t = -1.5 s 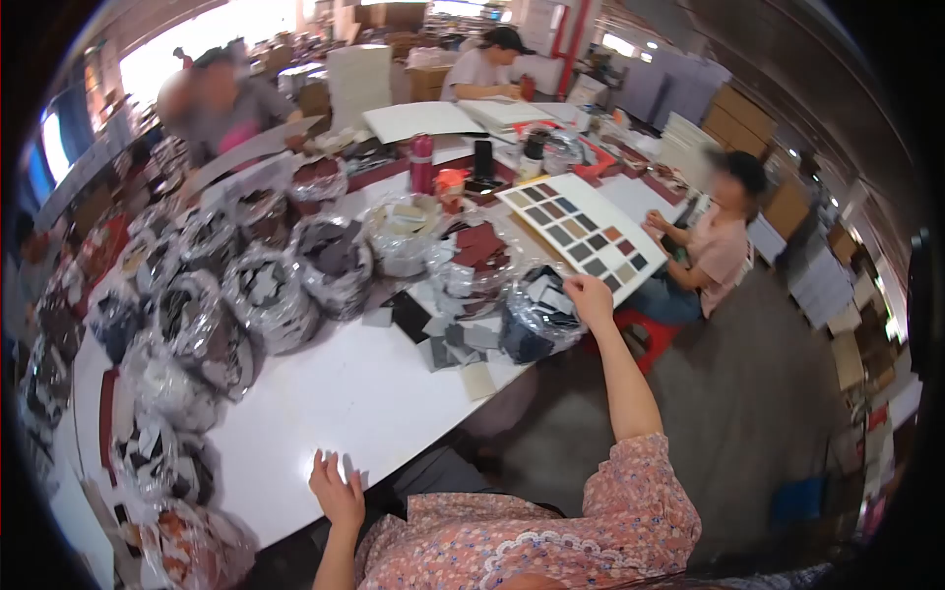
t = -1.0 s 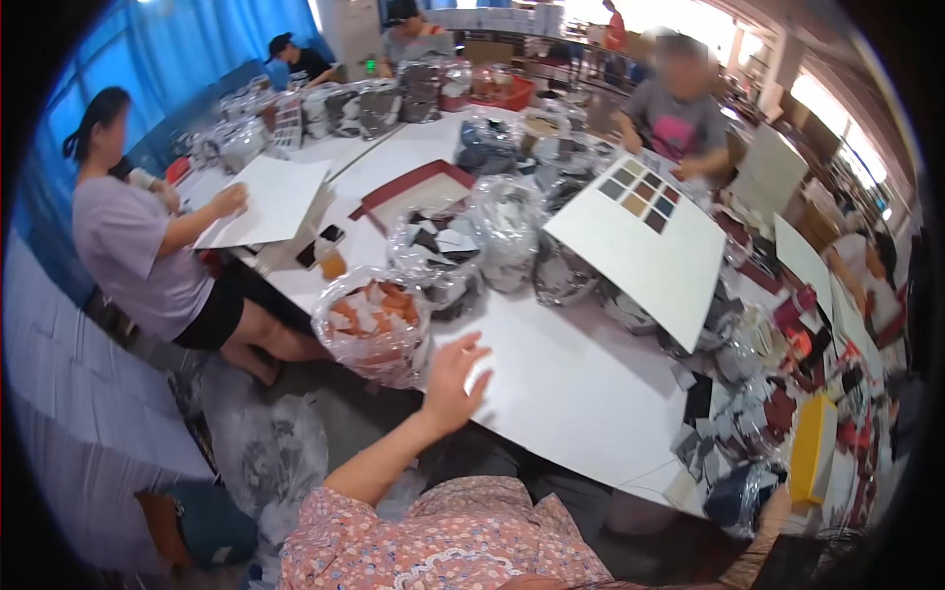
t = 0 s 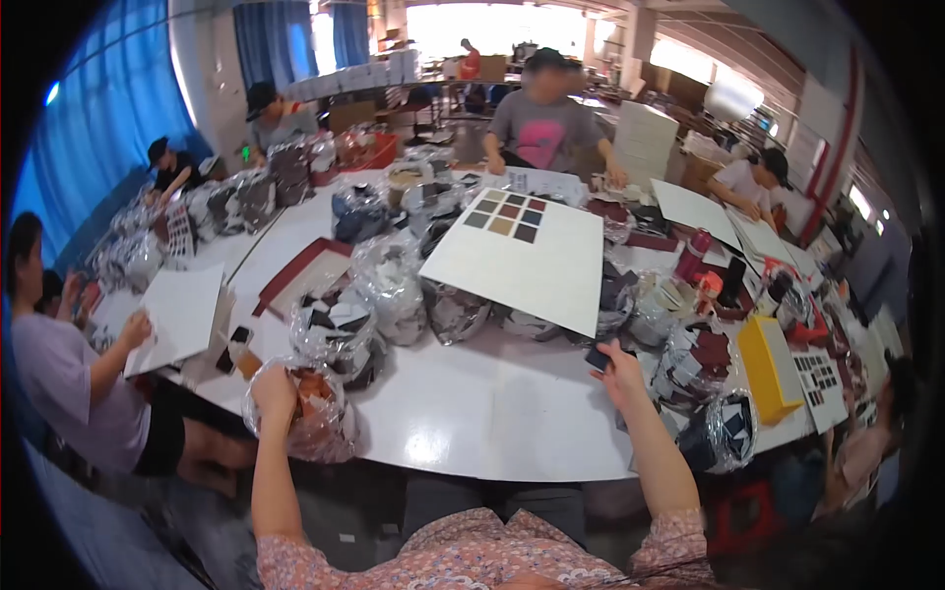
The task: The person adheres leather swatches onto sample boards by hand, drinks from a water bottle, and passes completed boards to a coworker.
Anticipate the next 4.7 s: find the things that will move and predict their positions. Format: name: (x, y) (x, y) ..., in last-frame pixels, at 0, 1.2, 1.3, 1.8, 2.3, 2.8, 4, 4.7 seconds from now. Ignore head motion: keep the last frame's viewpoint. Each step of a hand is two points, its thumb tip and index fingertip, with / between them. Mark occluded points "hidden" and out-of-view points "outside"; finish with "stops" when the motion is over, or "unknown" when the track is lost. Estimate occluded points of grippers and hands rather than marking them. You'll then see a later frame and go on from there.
white sample board: (520, 260) (513, 411) (503, 423) (500, 441) stops
navy leather swatch: (598, 357) hidden hidden (611, 373) (587, 423) (578, 425) stops
orange leather swatch: hidden (337, 416) (356, 422) (406, 423) (397, 436) (431, 442) (499, 441) (529, 423)
left hand: (284, 376)/(281, 378) (345, 414)/(347, 413) (364, 418)/(368, 420) (405, 431)/(398, 420) (394, 436)/(391, 437) (429, 444)/(428, 442) (494, 437)/(490, 439) (524, 419)/(515, 424)
right hand: (615, 341)/(599, 345) (624, 349)/(622, 359) (606, 356)/(604, 364) (615, 374)/(621, 351) (591, 423)/(600, 428) (583, 423)/(592, 427) (579, 429)/(581, 421) (563, 443)/(563, 434)

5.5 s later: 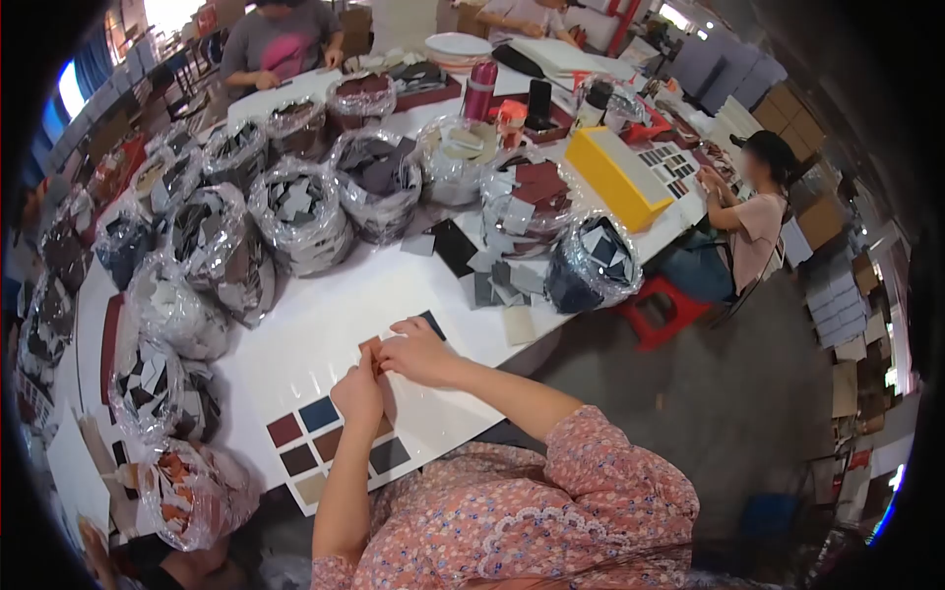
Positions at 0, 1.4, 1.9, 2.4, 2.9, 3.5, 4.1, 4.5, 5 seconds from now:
black-brown leather swatch: hidden hidden (129, 356) (363, 416) (399, 395) stops
left hand: (373, 367)/(367, 350) (150, 369)/(142, 362) (127, 367)/(122, 356) (352, 415)/(350, 413) (389, 392)/(380, 400) (390, 391)/(382, 400) (390, 394)/(376, 386) (393, 409)/(384, 394) (371, 404)/(367, 391)
right hand: (394, 359)/(392, 346) (413, 344)/(418, 341) (408, 343)/(418, 340) (407, 342)/(417, 338) (429, 350)/(437, 344) (423, 420)/(413, 406) (418, 427)/(413, 408) (413, 269)/(414, 262) (453, 142)/(454, 143)

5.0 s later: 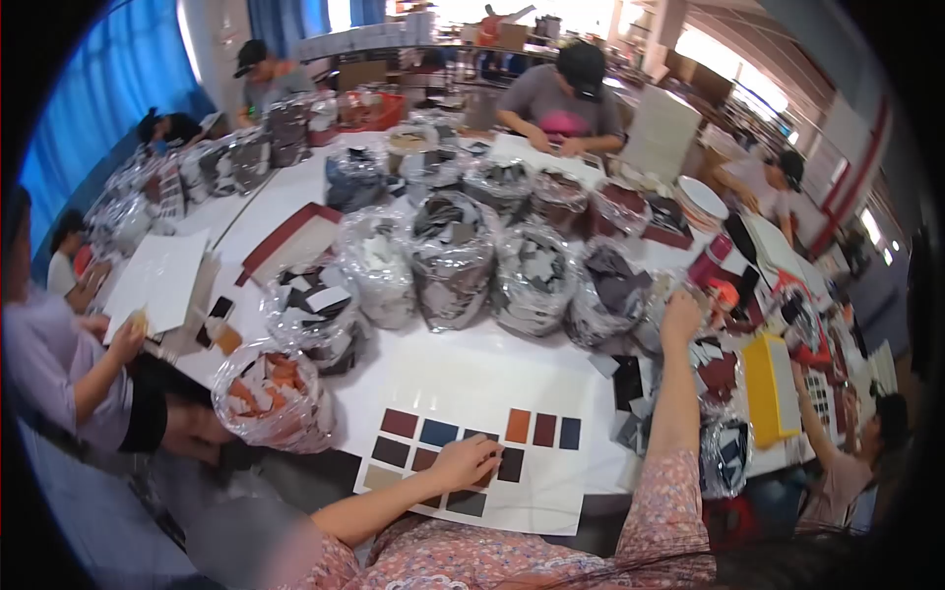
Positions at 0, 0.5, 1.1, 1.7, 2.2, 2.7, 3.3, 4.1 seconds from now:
beige leather swatch: hidden (647, 378) (589, 461) (579, 466) (576, 468) (578, 469) (589, 468) (578, 461)
white leather swatch: hidden hidden hidden (488, 370) (531, 457) (554, 464) (578, 469) hidden
left hand: (495, 459)/(499, 447) (370, 252)/(363, 246) (368, 252)/(360, 248) (439, 359)/(435, 363) (487, 457)/(482, 459) (515, 460)/(506, 460) (540, 463)/(530, 465) (539, 469)/(533, 459)
right hand: (677, 298)/(677, 299) (656, 383)/(660, 376) (586, 473)/(591, 467) (573, 469)/(579, 470) (572, 469)/(579, 469) (571, 469)/(578, 470) (569, 488)/(575, 481) (550, 489)/(556, 478)

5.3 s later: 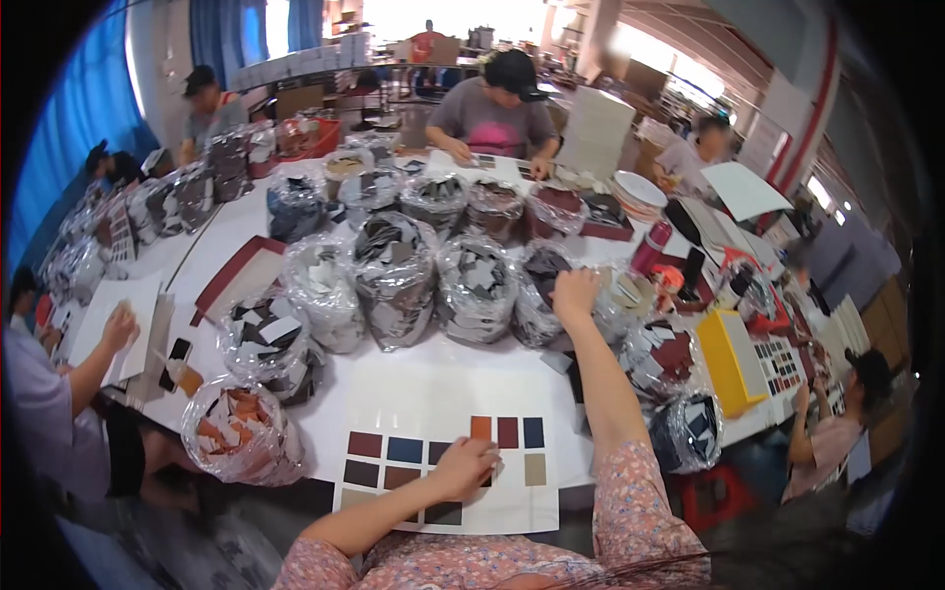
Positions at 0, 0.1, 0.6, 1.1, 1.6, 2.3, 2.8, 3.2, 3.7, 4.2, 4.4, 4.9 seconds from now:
dark purple leather swatch: hidden (556, 279) (563, 347) (558, 500) (563, 476) (582, 469) (563, 485) (543, 482) (542, 481) (543, 479) (541, 475) (541, 483)
gray-brown leather swatch: hidden hidden hidden (381, 263) (389, 237) (391, 188) (384, 216) (465, 461) (467, 481) (490, 485) stops
left hand: (489, 468)/(495, 459) (472, 434)/(476, 425) (396, 254)/(383, 250) (372, 256)/(370, 252) (379, 237)/(380, 234) (392, 205)/(385, 207) (383, 215)/(379, 212) (457, 454)/(451, 460) (461, 477)/(453, 481) (483, 481)/(474, 484) (489, 482)/(480, 488) (490, 482)/(482, 488)
right hand: (552, 294)/(566, 278) (557, 295)/(568, 277) (560, 354)/(566, 345) (564, 497)/(571, 500) (571, 474)/(573, 482) (590, 468)/(588, 469) (574, 475)/(578, 473) (554, 479)/(563, 479) (551, 479)/(560, 477) (552, 476)/(564, 472) (542, 486)/(553, 484) (511, 515)/(509, 498)

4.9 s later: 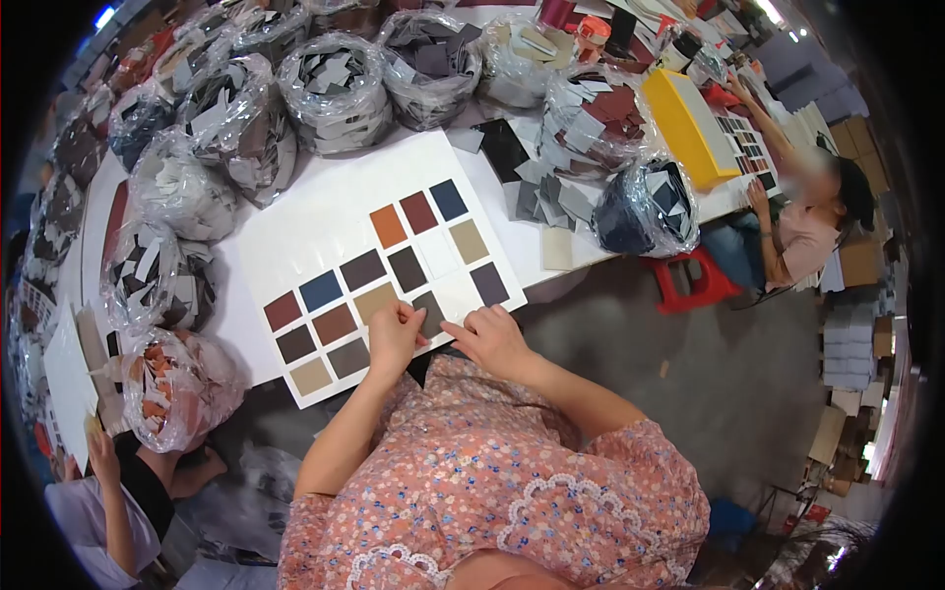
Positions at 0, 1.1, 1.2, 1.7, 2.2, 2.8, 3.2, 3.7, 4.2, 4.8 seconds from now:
dark purple leather swatch: (489, 285) (489, 285) (489, 285) (489, 285) (489, 285) (489, 285) (489, 285) (489, 285) (489, 285) (509, 298)
gray-brown leather swatch: (428, 314) (416, 321) (416, 321) (416, 321) (416, 321) (416, 321) (416, 321) (416, 321) (416, 321) (438, 338)
left hand: (422, 310)/(416, 321) (414, 360)/(426, 331) (409, 364)/(422, 336) (413, 359)/(421, 331) (420, 361)/(431, 333) (420, 356)/(440, 330) (425, 354)/(450, 333) (426, 353)/(450, 334) (430, 334)/(417, 291) (344, 310)/(322, 278)
right hand: (459, 346)/(447, 326) (580, 208)/(578, 203) (580, 208)/(578, 206) (580, 199)/(583, 195) (467, 309)/(471, 302) (462, 306)/(468, 301) (463, 304)/(469, 300) (463, 305)/(463, 292) (478, 302)/(480, 287) (529, 273)/(525, 275)

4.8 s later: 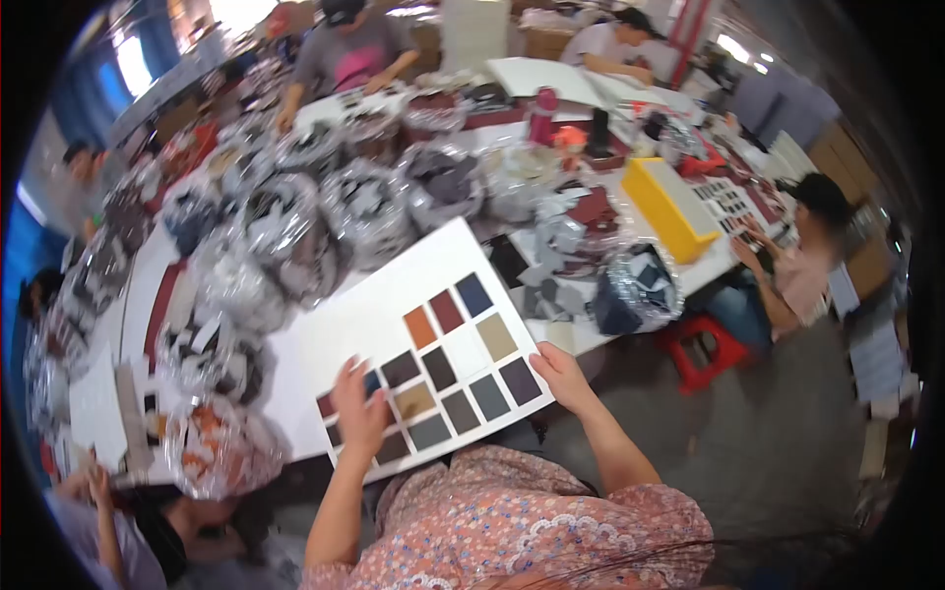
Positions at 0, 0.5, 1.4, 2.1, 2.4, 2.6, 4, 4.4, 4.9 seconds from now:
white sample board: (421, 354) (667, 197) (697, 228) (697, 228) (697, 228) (697, 228) hidden hidden hidden
navy leather swatch: (472, 294) (756, 240) hidden hidden hidden hidden hidden hidden hidden
orange leather swatch: (421, 327) (722, 198) hidden hidden hidden hidden hidden hidden hidden
maroon leather swatch: (446, 311) (739, 219) hidden hidden hidden hidden hidden hidden hidden
black-brown leather swatch: (439, 367) (709, 231) hidden hidden hidden hidden hidden hidden hidden
beige leather swatch: (496, 336) (743, 274) hidden hidden hidden hidden hidden hidden hidden
white leather swatch: (467, 353) (725, 253) hidden hidden hidden hidden hidden hidden hidden
dark purple leather swatch: (520, 381) (724, 312) hidden hidden hidden hidden hidden hidden hidden
gray-brown leather swatch: (461, 412) (691, 271) hidden hidden hidden hidden hidden hidden hidden
slate gray leather swatch: (490, 397) (707, 292) hidden hidden hidden hidden hidden hidden hidden
navy leather swatch: hidden hidden hidden (651, 255) (635, 266) (596, 300) (509, 353) (498, 327) (423, 193)
left hand: (383, 392)/(365, 365) (366, 393)/(348, 375) (383, 397)/(364, 379) (201, 434)/(198, 430) (199, 429)/(197, 426) (199, 432)/(198, 428) (197, 437)/(187, 443) (203, 435)/(190, 432) (184, 442)/(180, 442)
right hand: (534, 357)/(531, 360) (740, 311)/(731, 298) (644, 275)/(661, 281) (656, 260)/(669, 253) (638, 266)/(639, 280) (600, 299)/(601, 313) (509, 350)/(514, 359) (499, 326)/(496, 330) (429, 192)/(423, 194)

